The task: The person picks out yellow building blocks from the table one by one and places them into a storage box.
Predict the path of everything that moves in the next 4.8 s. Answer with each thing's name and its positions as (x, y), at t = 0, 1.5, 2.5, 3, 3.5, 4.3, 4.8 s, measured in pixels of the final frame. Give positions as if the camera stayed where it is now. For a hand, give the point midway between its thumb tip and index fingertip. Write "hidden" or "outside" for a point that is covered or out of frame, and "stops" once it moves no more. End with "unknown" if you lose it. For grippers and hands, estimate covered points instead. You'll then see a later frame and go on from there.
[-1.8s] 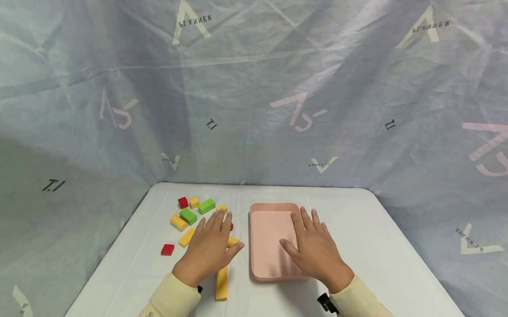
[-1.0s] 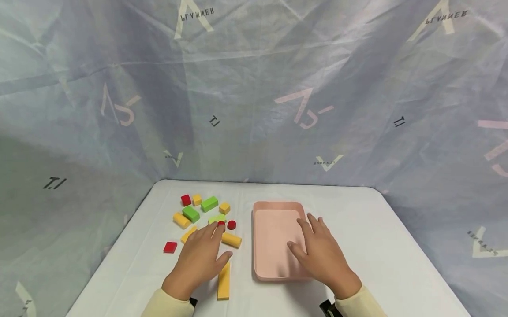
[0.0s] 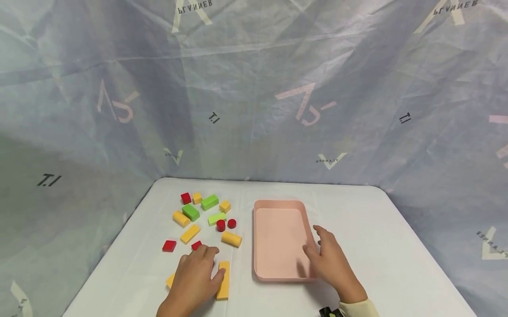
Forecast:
yellow cube block: (171, 281) hidden (176, 279) (177, 278) (181, 275) (205, 257) (220, 257)
left hand: (222, 266) (209, 279) (178, 283) (176, 283) (181, 278) (206, 259) (221, 260)

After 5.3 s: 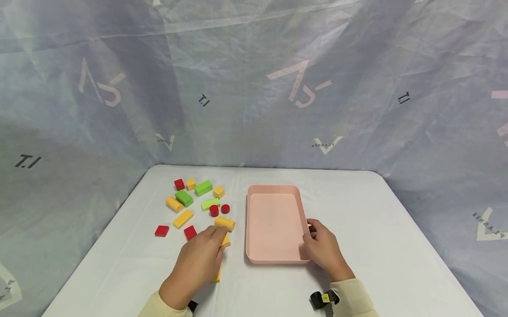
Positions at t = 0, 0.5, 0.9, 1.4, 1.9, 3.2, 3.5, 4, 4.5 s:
yellow cube block: (225, 240) (232, 237) (237, 232) (244, 226) (254, 226) (263, 236) (263, 235) (262, 238) (261, 240)
left hand: (227, 241) (233, 239) (238, 233) (244, 226) (252, 229) (261, 239) (261, 241) (261, 242) (257, 242)

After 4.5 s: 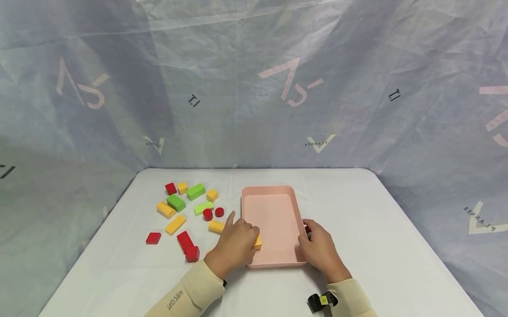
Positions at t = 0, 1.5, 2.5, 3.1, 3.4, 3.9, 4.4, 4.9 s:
yellow cylinder block: (217, 227) hidden hidden (225, 229) (225, 230) (224, 227) (231, 219) (238, 210)
left hand: (254, 245) (240, 221) (227, 230) (224, 232) (223, 232) (221, 231) (229, 223) (237, 213)

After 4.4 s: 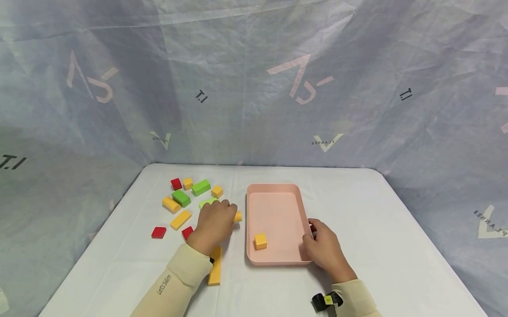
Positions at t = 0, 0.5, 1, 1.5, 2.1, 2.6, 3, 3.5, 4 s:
yellow cylinder block: (237, 217) (245, 207) (255, 210) (260, 217) (268, 225) (269, 232) stops
left hand: (234, 220) (242, 211) (253, 212) (259, 222) (262, 229) (262, 232) stops

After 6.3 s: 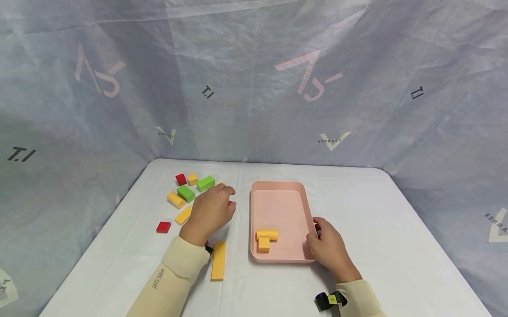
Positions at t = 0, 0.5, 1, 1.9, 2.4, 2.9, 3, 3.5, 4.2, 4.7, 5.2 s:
short flat yellow block: (183, 216) (183, 216) (183, 216) (183, 216) (183, 216) (183, 216) (183, 216) (190, 212) (190, 211) (190, 211) (194, 204)
left hand: (234, 200) (225, 197) (211, 193) (191, 195) (189, 205) (189, 210) (189, 211) (188, 214) (187, 219) (186, 218) (192, 208)

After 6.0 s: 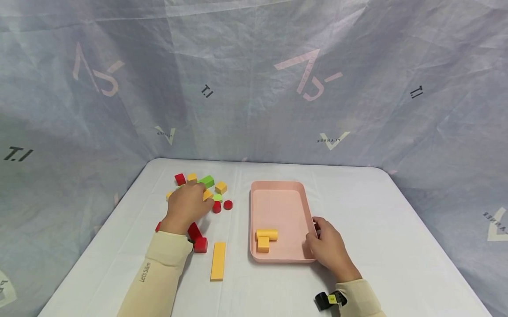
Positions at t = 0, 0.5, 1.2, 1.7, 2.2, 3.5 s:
short flat yellow block: (206, 195) (215, 193) (227, 196) (238, 200) (246, 195) (270, 216)
left hand: (207, 199) (213, 198) (227, 200) (237, 200) (247, 197) (269, 218)

